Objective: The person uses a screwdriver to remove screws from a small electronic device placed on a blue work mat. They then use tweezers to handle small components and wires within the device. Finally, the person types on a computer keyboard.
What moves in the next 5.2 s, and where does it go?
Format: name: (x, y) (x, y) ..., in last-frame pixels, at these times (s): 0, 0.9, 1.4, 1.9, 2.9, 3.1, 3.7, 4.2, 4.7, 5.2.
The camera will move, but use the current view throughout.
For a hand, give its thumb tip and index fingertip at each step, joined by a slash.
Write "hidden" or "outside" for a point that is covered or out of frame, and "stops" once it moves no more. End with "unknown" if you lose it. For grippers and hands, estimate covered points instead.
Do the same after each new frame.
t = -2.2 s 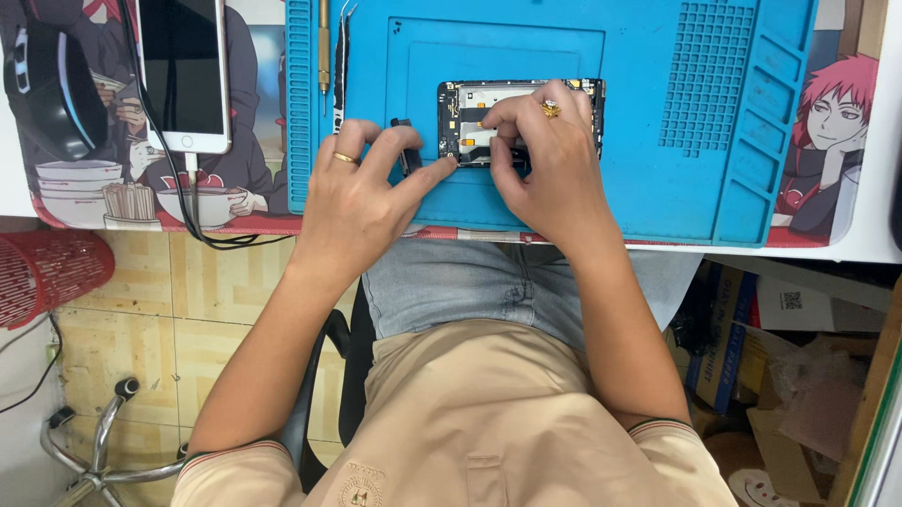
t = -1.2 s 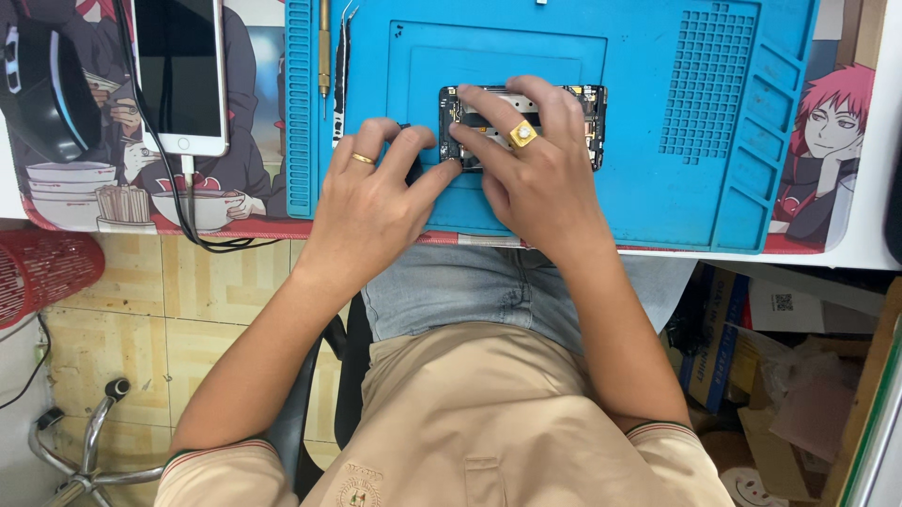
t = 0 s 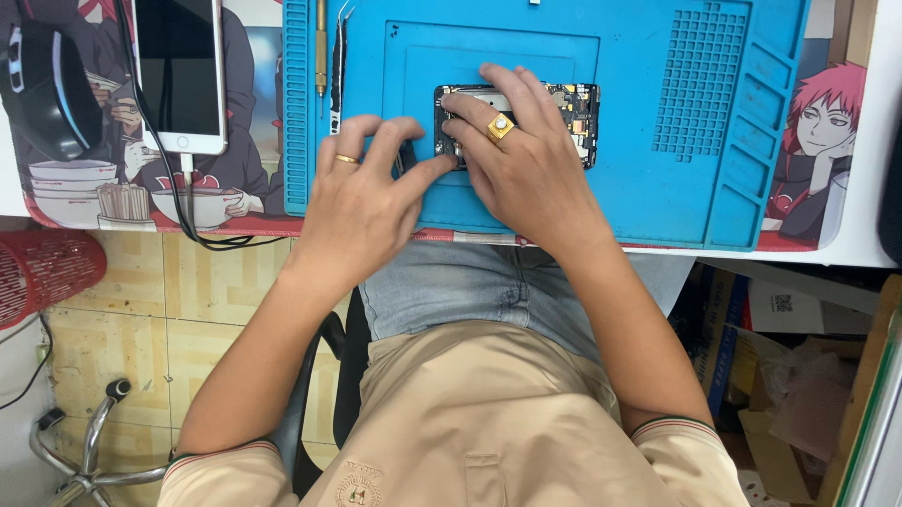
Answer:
brass precision screwdriver: (321, 45) (321, 45) (321, 45) (321, 45) (321, 45) (321, 45) (321, 45) (321, 45) (315, 24) outside
small black plastic phone cover piece: (406, 155) (440, 133) (439, 134) (443, 126) (446, 123) (446, 124) stops
left hand: (411, 172)/(444, 156) (438, 163)/(429, 113) (442, 159)/(433, 120) (445, 165)/(434, 107) (446, 168)/(437, 104) (447, 171)/(438, 108) (440, 167)/(445, 100) (351, 70)/(351, 55) (320, 38)/(302, 49) outside
right hand: (461, 139)/(447, 126) (487, 133)/(452, 105) (469, 135)/(459, 134) (474, 140)/(465, 128) (470, 136)/(451, 118) (470, 136)/(452, 118) (473, 140)/(441, 121) (439, 154)/(443, 124) stops

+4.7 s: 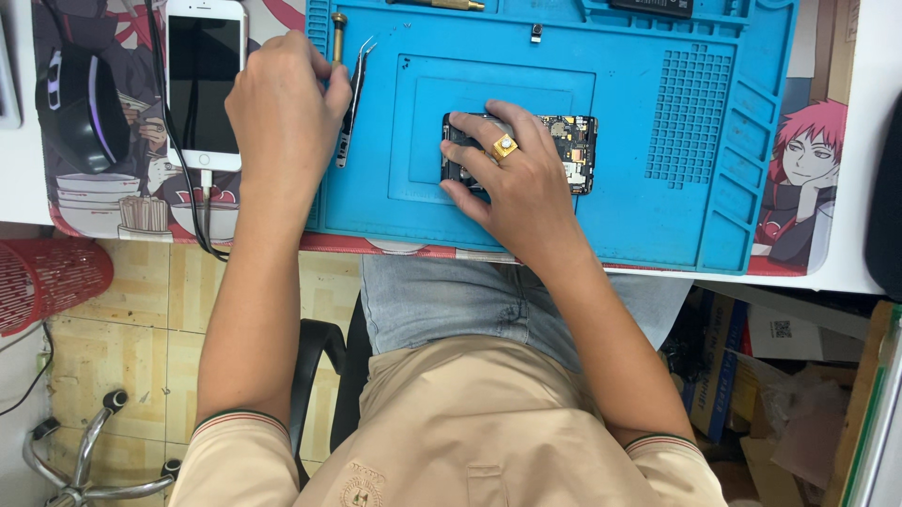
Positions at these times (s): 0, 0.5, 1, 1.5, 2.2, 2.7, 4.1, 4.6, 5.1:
brass precision screwdriver: (337, 59) (345, 35) (350, 31) (373, 13) (372, 16) (386, 25) (435, 72) stops
left hand: (337, 68)/(320, 77) (332, 20)/(323, 16) (331, 5)/outside outside (371, 10)/outside (405, 48)/outside (463, 113)/(410, 37) (457, 114)/(410, 37) (457, 118)/(411, 43)
right hand: (444, 175)/(448, 148) (442, 177)/(450, 142) (443, 176)/(451, 142) (445, 176)/(453, 144) (445, 176)/(452, 143) (445, 178)/(454, 151) (456, 158)/(456, 150) (458, 158)/(454, 150) (448, 171)/(462, 158)

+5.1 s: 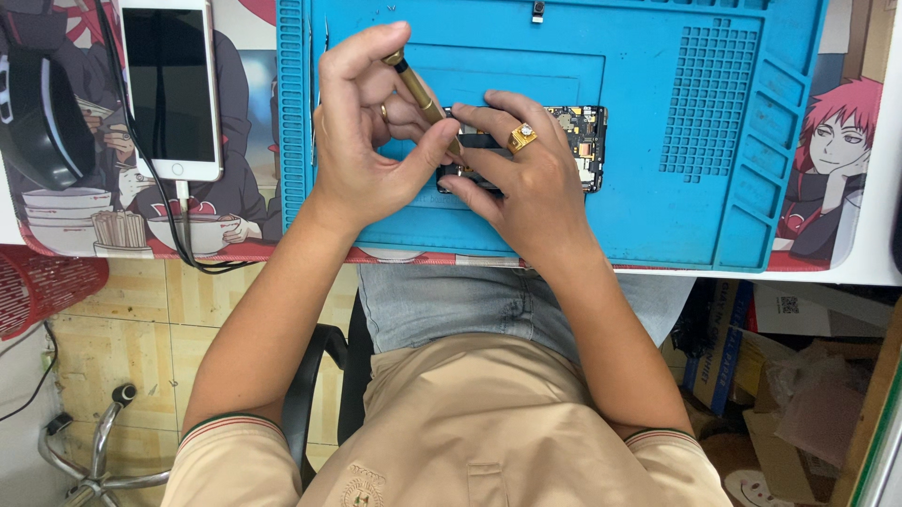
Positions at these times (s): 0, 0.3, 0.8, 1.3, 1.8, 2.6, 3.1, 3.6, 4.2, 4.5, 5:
brass precision screwdriver: (426, 104) (392, 77) (412, 84) (413, 80) (427, 79) (437, 79) (439, 77) (441, 81) stops
left hand: (450, 118)/(393, 37) (416, 93)/(354, 35) (434, 95)/(399, 43) (435, 95)/(395, 41) (446, 94)/(415, 39) (437, 81)/(446, 46) (439, 77)/(446, 37) (457, 85)/(453, 45) (449, 87)/(463, 44) (449, 81)/(464, 43) (461, 85)/(459, 46)

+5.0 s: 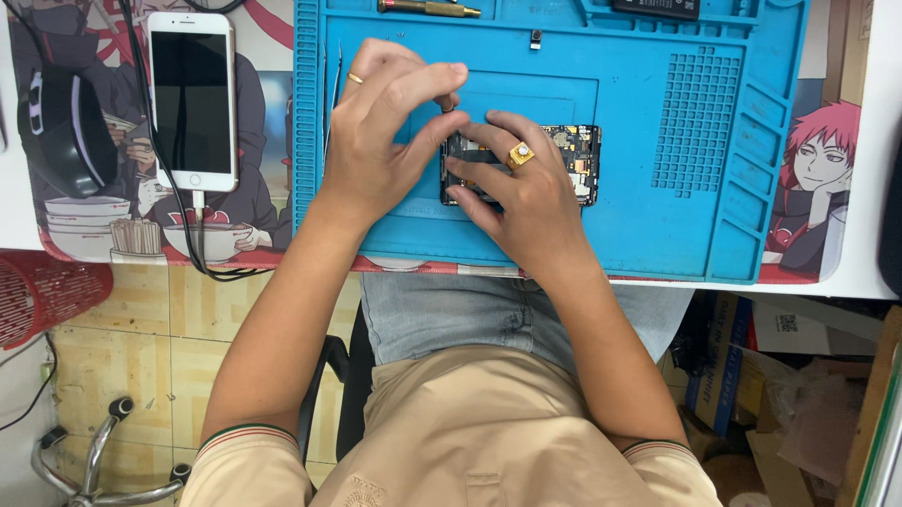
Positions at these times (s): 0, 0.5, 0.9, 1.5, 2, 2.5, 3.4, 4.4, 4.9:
brass precision screwdriver: (448, 103) (453, 104) (337, 34) (346, 40) (406, 126) (414, 129) (418, 135) (456, 135) (449, 132)
left hand: (463, 106)/(462, 72) (453, 103)/(469, 68) (349, 38)/outside (357, 40)/(314, 7) (422, 128)/(353, 82) (428, 132)/(365, 83) (437, 144)/(394, 111) (450, 132)/(461, 108) (458, 135)/(457, 106)
right hand: (449, 184)/(451, 165) (447, 184)/(449, 165) (448, 186)/(448, 163) (457, 177)/(465, 164) (470, 161)/(480, 155) (474, 160)/(482, 168) (446, 189)/(469, 137) (447, 188)/(462, 143) (447, 190)/(461, 145)

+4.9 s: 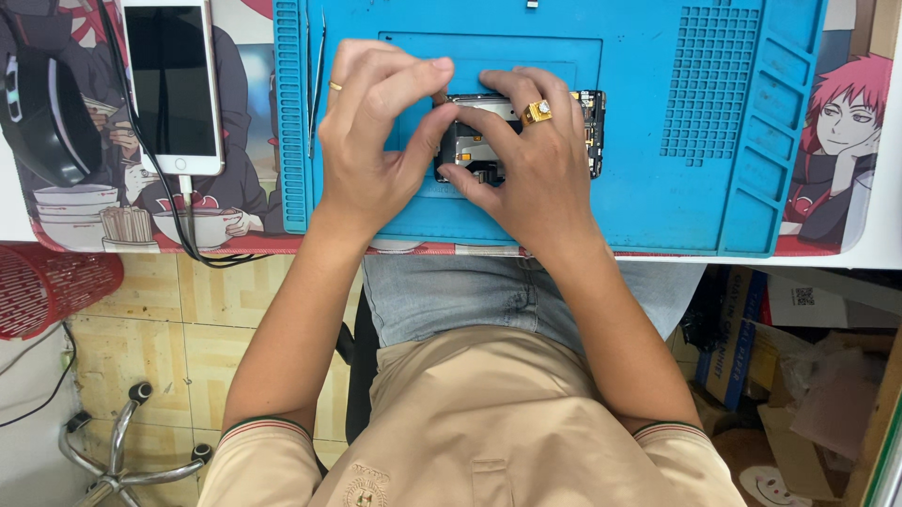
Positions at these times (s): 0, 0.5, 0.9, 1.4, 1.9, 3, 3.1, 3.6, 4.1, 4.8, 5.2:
brass precision screwdriver: (440, 99) (442, 100) (441, 98) (339, 7) (352, 8) (407, 86) (407, 86) (405, 84) (364, 70) (355, 76) (383, 111)
left hand: (450, 102)/(446, 68) (456, 101)/(450, 67) (452, 102)/(451, 67) outside outside (418, 90)/(353, 30) (417, 90)/(352, 28) (415, 89)/(351, 27) (372, 71)/(308, 19) (357, 73)/(300, 23) (389, 114)/(332, 61)
right hand: (445, 165)/(457, 115) (444, 163)/(457, 116) (444, 161)/(453, 113) (444, 162)/(451, 112) (449, 149)/(464, 108) (470, 129)/(482, 139) (470, 129)/(481, 140) (467, 131)/(481, 135) (466, 135)/(475, 141) stops

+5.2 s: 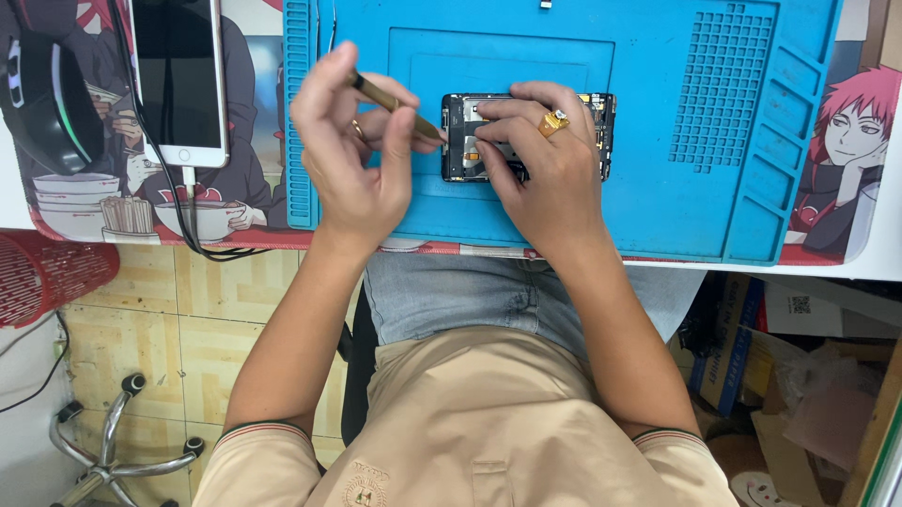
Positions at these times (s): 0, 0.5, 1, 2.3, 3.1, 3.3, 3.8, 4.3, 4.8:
brass precision screwdriver: (395, 106) (430, 122) (465, 142) (423, 120) (421, 111) (422, 124) (406, 130) (423, 128) (440, 135)
left hand: (401, 109)/(346, 54) (442, 132)/(413, 88) (462, 143)/(471, 125) (446, 134)/(404, 81) (438, 127)/(370, 65) (453, 138)/(380, 86) (426, 135)/(389, 100) (439, 137)/(413, 99) (438, 139)/(439, 114)
right hand: (482, 131)/(484, 136) (481, 131)/(485, 135) (480, 130)/(482, 136) (476, 139)/(493, 145) (470, 143)/(496, 150) (469, 145)/(497, 152) (450, 170)/(458, 131) (450, 171)/(460, 132) (451, 170)/(453, 126)

